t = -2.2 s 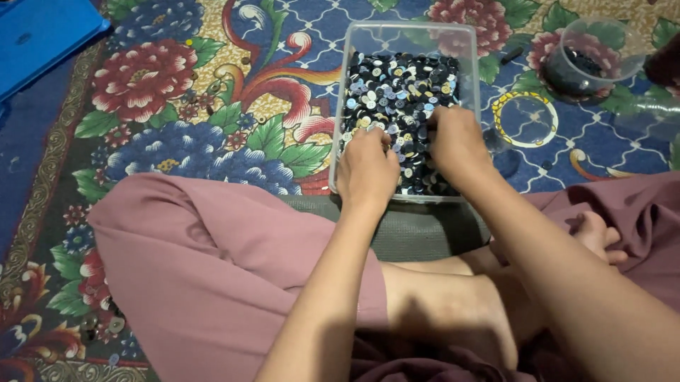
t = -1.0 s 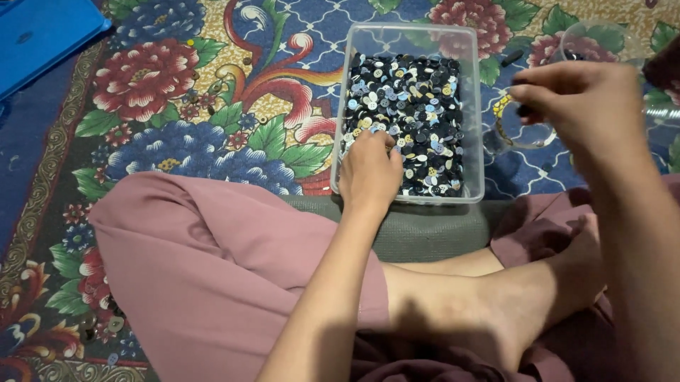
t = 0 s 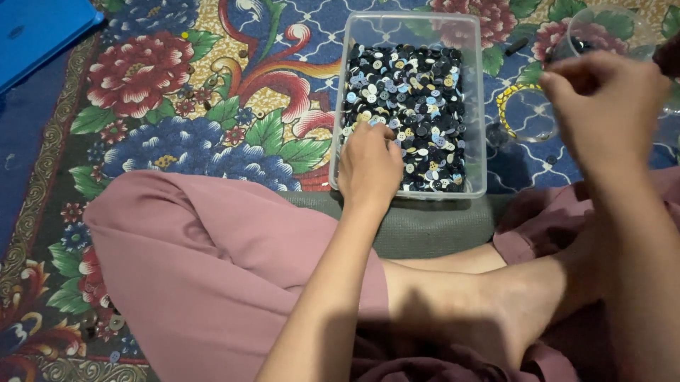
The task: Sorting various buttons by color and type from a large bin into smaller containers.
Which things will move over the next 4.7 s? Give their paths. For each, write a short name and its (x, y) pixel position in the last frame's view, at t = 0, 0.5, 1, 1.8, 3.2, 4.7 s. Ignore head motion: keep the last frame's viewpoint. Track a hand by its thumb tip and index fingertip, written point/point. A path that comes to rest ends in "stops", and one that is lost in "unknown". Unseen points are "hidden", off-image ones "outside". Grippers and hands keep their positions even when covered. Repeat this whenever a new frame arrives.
small dark button: hidden hidden (420, 115) (458, 93) (529, 102) hidden
left hand: (387, 146)/(388, 142) (379, 144)/(382, 134) (381, 143)/(384, 134) (381, 143)/(383, 132) (428, 149)/(417, 124) (408, 127)/(410, 122)
right hand: (553, 79)/(561, 69) (436, 129)/(418, 113) (425, 123)/(429, 114) (461, 106)/(460, 91) (536, 116)/(539, 102) (429, 127)/(430, 123)

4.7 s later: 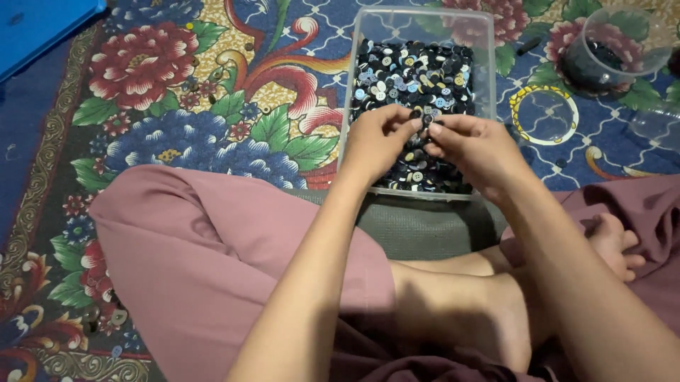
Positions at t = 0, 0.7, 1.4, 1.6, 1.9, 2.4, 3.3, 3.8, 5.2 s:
small black button: (427, 121) (436, 118) (545, 90) (532, 117) (530, 110) hidden hidden hidden hidden
left hand: (413, 128)/(415, 122) (424, 124)/(423, 118) (384, 132)/(386, 134) (389, 140)/(396, 144) (387, 152)/(385, 152) (389, 149)/(373, 93) (374, 134)/(384, 115) (378, 152)/(392, 128) (526, 122)/(541, 100)
right hand: (435, 127)/(436, 124) (452, 118)/(443, 117) (557, 98)/(557, 93) (550, 125)/(538, 115) (536, 118)/(538, 105) (523, 92)/(510, 70) (446, 128)/(440, 107) (417, 136)/(417, 129) (570, 115)/(578, 102)

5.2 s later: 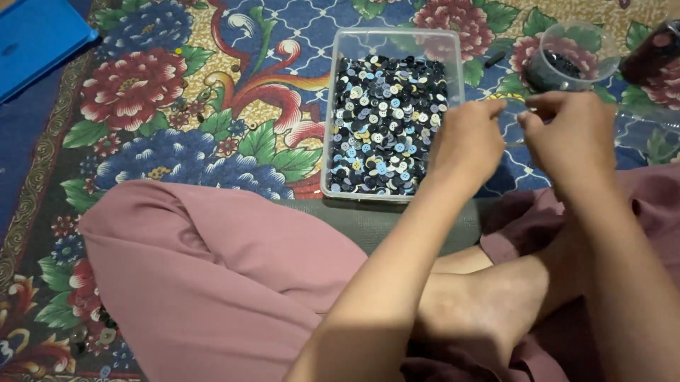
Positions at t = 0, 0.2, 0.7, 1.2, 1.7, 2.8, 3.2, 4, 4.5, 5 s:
small dark button: hidden hidden hidden (405, 95) (439, 68) (522, 103) hidden hidden hidden hidden
small black button: hidden hidden hidden hidden hidden hidden hidden hidden (390, 111) (414, 100)
small dark button: hidden hidden hidden hidden hidden hidden hidden hidden (414, 111) (433, 105)
left hand: (489, 126)/(502, 106) (431, 111)/(443, 98) (400, 102)/(402, 92) (396, 101)/(396, 108) (415, 84)/(417, 79) (391, 109)/(398, 98) (384, 114)/(392, 102) (387, 122)/(392, 124) (392, 116)/(388, 116) (415, 106)/(414, 101)
right hand: (530, 119)/(536, 108) (474, 103)/(466, 89) (411, 111)/(411, 90) (416, 101)/(409, 97) (444, 78)/(441, 73) (531, 114)/(525, 102) (533, 108)/(517, 96) (425, 115)/(420, 105) (414, 111)/(410, 108) (427, 107)/(425, 102)

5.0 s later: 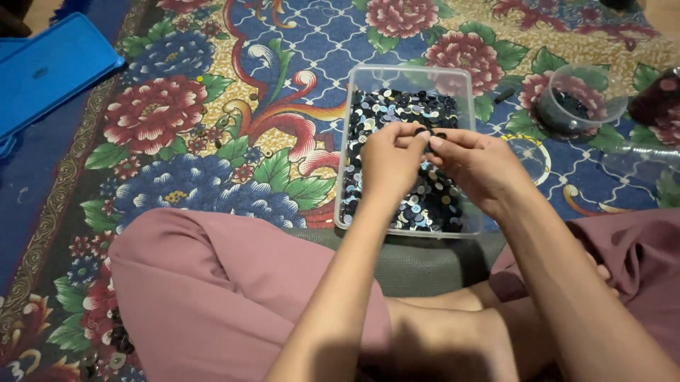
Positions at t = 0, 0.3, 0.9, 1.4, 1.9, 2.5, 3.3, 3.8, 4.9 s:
small black button: (421, 131) (475, 130) hidden hidden hidden hidden hidden hidden hidden
small dark button: (439, 136) (491, 129) hidden hidden hidden hidden hidden hidden hidden
small dark button: hidden hidden hidden hidden (403, 138) (447, 117) (526, 142) hidden hidden
left hand: (422, 136)/(421, 131) (477, 139)/(479, 131) (402, 165)/(412, 148) (359, 178)/(367, 162) (362, 179)/(369, 164) (364, 177)/(369, 166) (370, 178)/(369, 168) (356, 169)/(359, 148) (380, 159)/(383, 155)
right hand: (433, 138)/(431, 132) (494, 137)/(491, 142) (509, 143)/(505, 127) (393, 159)/(393, 141) (402, 147)/(402, 145) (456, 121)/(453, 126) (531, 148)/(540, 148) (419, 166)/(416, 155) (418, 153)/(411, 149)

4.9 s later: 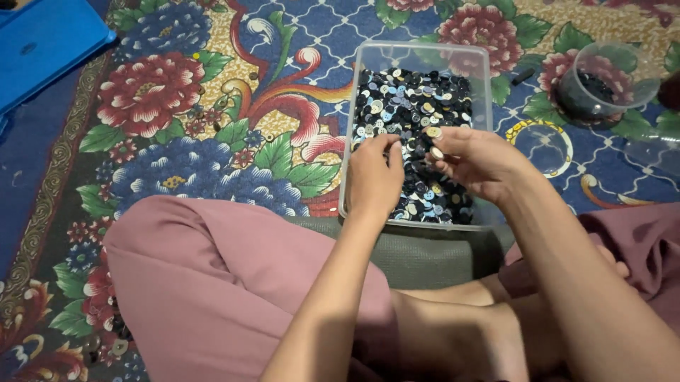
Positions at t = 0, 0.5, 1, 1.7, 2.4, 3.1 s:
black button with pale face: (432, 133) (444, 133) (471, 120) (574, 123) hidden hidden
left hand: (396, 146)/(398, 142) (420, 151)/(420, 145) (411, 155)/(413, 148) (399, 168)/(399, 157) stops
right hand: (437, 139)/(429, 136) (448, 135)/(448, 127) (488, 133)/(475, 114) (577, 135)/(577, 129) (556, 175)/(549, 182) (535, 152)/(529, 156)

